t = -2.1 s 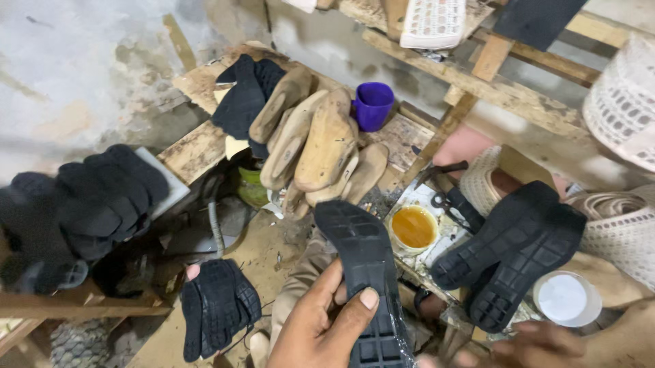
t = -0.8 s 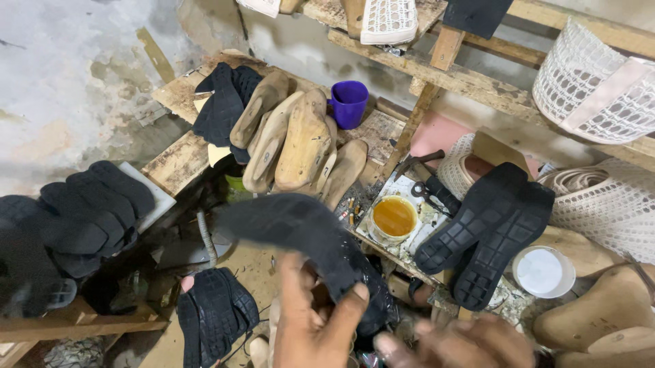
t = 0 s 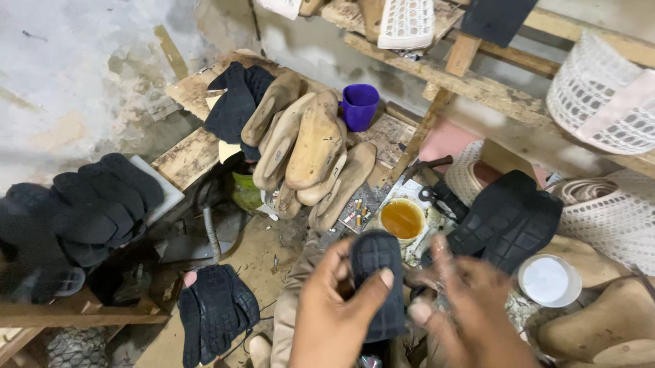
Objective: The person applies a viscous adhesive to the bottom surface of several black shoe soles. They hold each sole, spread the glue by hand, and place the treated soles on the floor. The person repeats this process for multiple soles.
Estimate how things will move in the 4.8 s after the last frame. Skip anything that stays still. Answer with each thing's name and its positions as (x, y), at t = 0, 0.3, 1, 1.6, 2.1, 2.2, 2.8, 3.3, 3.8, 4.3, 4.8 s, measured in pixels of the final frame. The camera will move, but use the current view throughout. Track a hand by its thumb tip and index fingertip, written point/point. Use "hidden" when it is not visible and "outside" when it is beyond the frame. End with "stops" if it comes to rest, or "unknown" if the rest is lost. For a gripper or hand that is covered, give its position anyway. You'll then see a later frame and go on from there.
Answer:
black rubber shoe sole: (377, 284) (379, 291) (368, 287) (382, 291) (381, 289) (376, 283) (358, 274) (381, 265) (390, 270) (382, 274) (376, 273)
left hand: (386, 277)/(374, 247) (381, 301)/(366, 256) (361, 322)/(360, 267) (378, 329)/(378, 267) (374, 327)/(375, 268) (369, 321)/(367, 266) (362, 307)/(350, 258) (382, 316)/(382, 264) (394, 317)/(388, 250) (391, 320)/(379, 247) (394, 324)/(375, 245)
right hand: (417, 310)/(440, 241) (405, 301)/(422, 239) (436, 266)/(417, 247) (432, 281)/(396, 271) (431, 276)/(390, 266) (425, 288)/(388, 274) (421, 244)/(421, 226) (430, 269)/(410, 259) (449, 298)/(416, 279) (446, 284)/(418, 282) (452, 282)/(430, 272)

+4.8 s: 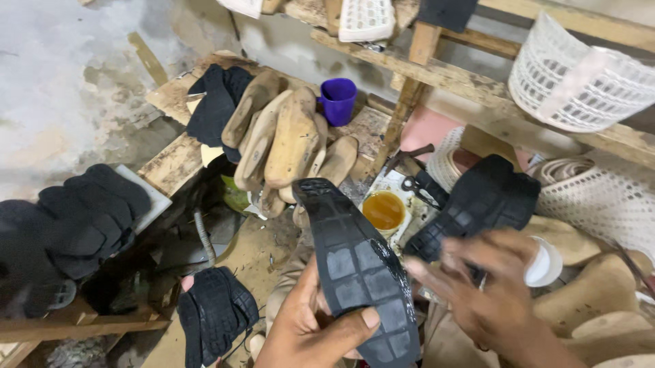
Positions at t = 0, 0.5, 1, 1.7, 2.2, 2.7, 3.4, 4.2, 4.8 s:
black rubber shoe sole: (353, 266) (336, 254) (312, 239) (374, 263) (351, 268) (352, 268) (362, 269) (350, 269) (343, 283)
left hand: (371, 314)/(352, 238) (354, 281)/(321, 222) (357, 274)/(295, 227) (384, 261)/(356, 201) (356, 272)/(342, 233) (361, 276)/(341, 234) (361, 296)/(360, 238) (357, 278)/(342, 228) (346, 299)/(335, 252)
right hand: (430, 269)/(405, 261) (424, 323)/(405, 329) (396, 319)/(390, 303) (415, 282)/(460, 216) (402, 229)/(415, 176) (389, 239)/(387, 209) (411, 250)/(394, 249) (415, 308)/(382, 306) (392, 233)/(393, 216)

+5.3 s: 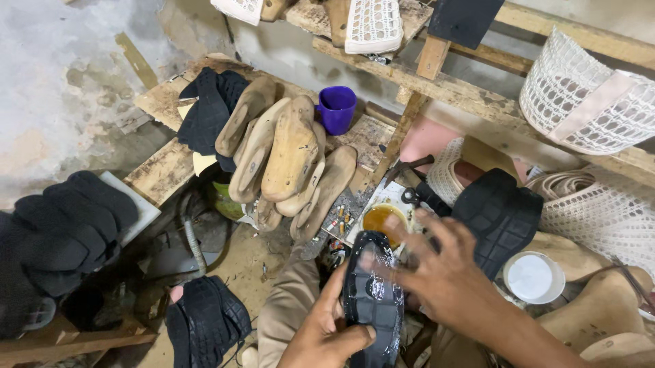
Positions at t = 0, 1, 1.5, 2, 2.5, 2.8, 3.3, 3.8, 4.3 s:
black rubber shoe sole: (372, 302) (346, 305) (222, 323) outside outside outside outside hidden hidden
black rubber shoe sole: (507, 231) (507, 231) (507, 231) (507, 231) (507, 231) (507, 231) (507, 231) (507, 231) (495, 258)
left hand: (372, 336)/(363, 259) (288, 284)/(340, 260) (172, 343)/(202, 308) outside outside outside outside (250, 334)/(234, 317) (457, 314)/(456, 287)
right hand: (414, 280)/(368, 263) (377, 358)/(337, 366) (302, 365)/(248, 332) outside outside outside outside (469, 251)/(475, 206) (465, 267)/(510, 221)

